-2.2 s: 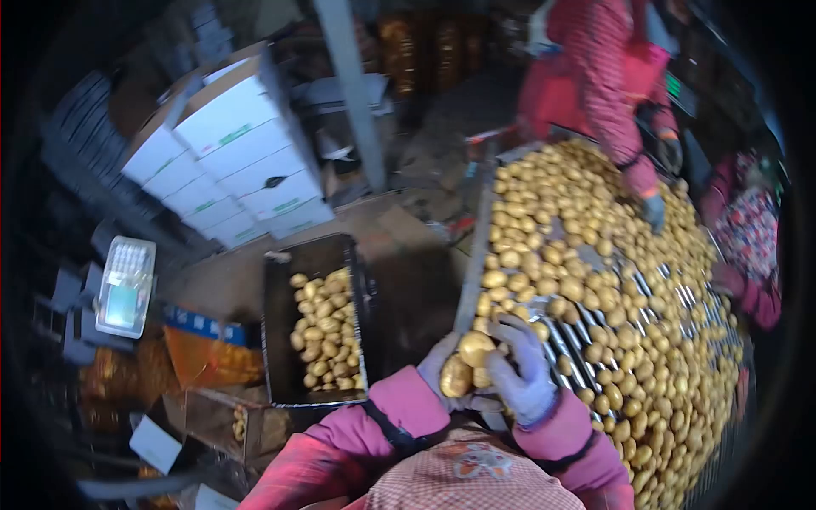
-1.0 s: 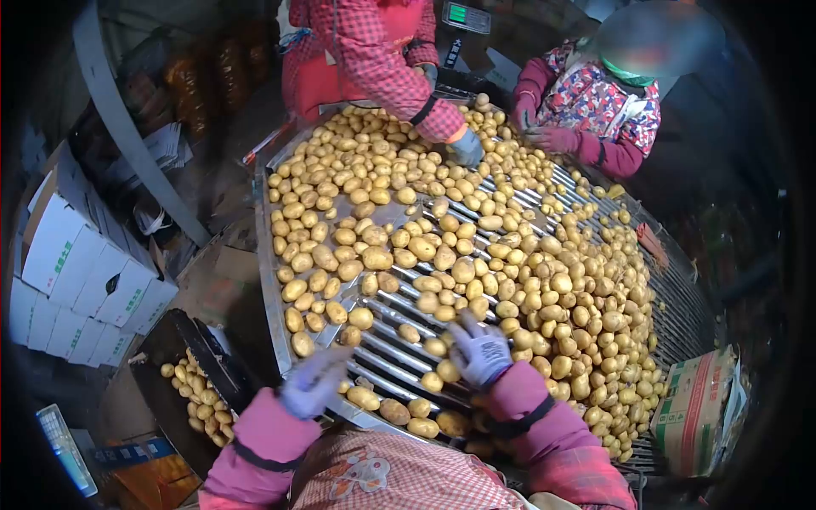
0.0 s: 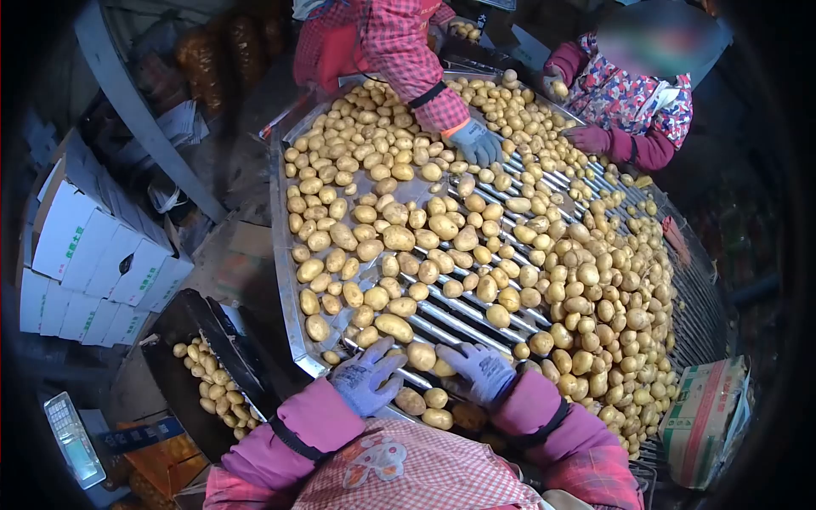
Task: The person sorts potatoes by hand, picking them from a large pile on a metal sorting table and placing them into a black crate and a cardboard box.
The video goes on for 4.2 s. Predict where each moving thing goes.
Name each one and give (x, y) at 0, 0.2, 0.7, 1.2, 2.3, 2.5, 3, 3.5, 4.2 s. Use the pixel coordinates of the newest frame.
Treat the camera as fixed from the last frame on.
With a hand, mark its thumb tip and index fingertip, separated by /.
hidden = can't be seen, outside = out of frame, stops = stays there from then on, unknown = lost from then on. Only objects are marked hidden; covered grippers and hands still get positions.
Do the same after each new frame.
handful of yellow potatoes: hidden hidden hidden (384, 302) (343, 319) (343, 318) (282, 345) hidden hidden
round yellow potato: (442, 363) (441, 353) (437, 323) (441, 293) (346, 301) (344, 300) hidden hidden hidden
left hand: (391, 384)/(395, 371) (390, 383)/(392, 372) (400, 351)/(400, 323) (382, 297)/(393, 295) (332, 293)/(359, 284) (319, 290)/(355, 284) (292, 340)/(277, 336) (185, 369)/(184, 362) (318, 324)/(316, 301)
right hand: (446, 383)/(442, 353) (430, 360)/(431, 336) (447, 316)/(426, 302) (445, 300)/(439, 273) (381, 244)/(391, 221) (376, 248)/(391, 233) (377, 333)/(371, 303) (448, 279)/(452, 250) (392, 337)/(373, 315)

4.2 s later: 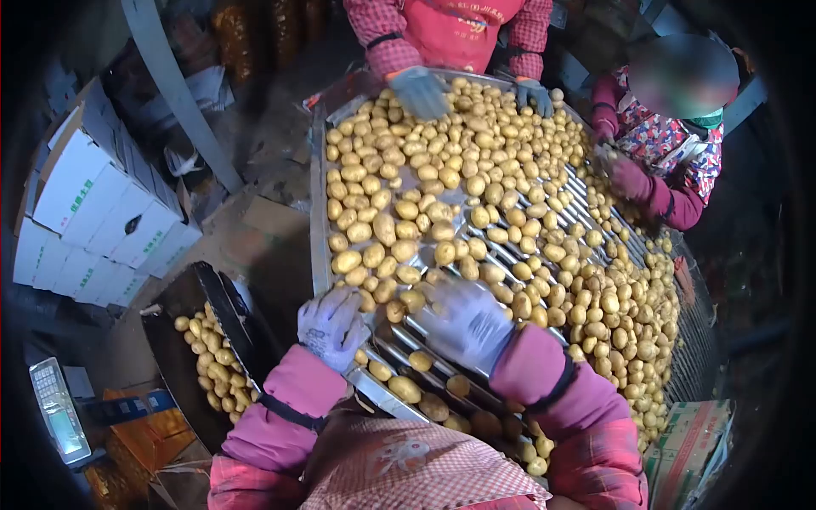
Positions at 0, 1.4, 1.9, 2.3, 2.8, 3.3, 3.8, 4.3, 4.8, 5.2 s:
handful of large brownish potatoes: hidden hidden hidden hidden hidden (416, 260) (406, 338) (394, 349) (400, 330) (390, 336)
left hand: (354, 321)/(358, 297) (357, 323)/(358, 302) (356, 321)/(357, 300) (352, 322)/(356, 300) (363, 320)/(364, 300) (397, 296)/(409, 294) (400, 310)/(417, 310) (400, 315)/(417, 319) (399, 298)/(422, 292) (378, 293)/(414, 319)
right hand: (434, 343)/(419, 319) (390, 256)/(384, 226) (518, 258)/(522, 252) (448, 217)/(450, 200) (452, 214)/(443, 192) (435, 254)/(433, 234) (482, 267)/(488, 241) (426, 201)/(430, 183) (438, 235)/(435, 211) (476, 224)/(485, 193)

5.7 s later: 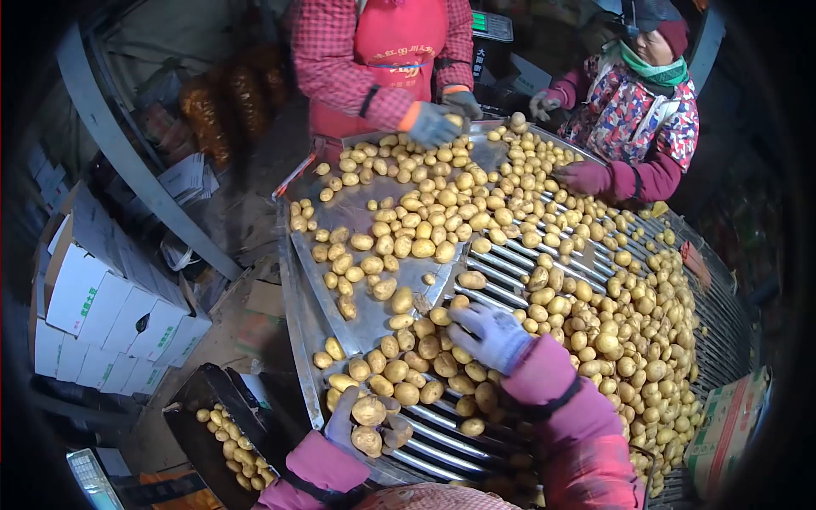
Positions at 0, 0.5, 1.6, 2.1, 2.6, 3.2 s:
handful of large brownish potatoes: (369, 425) (343, 418) (352, 421) (353, 424) stops
left hand: (344, 389)/(391, 406) (320, 382)/(364, 393) (328, 386)/(359, 383) (336, 383)/(361, 382) (343, 385)/(368, 382) (326, 390)/(355, 390)
right hand: (450, 337)/(448, 318) (388, 315)/(388, 293) (450, 429)/(456, 390) (415, 414)/(403, 386) (522, 349)/(528, 325) (491, 415)/(495, 395)

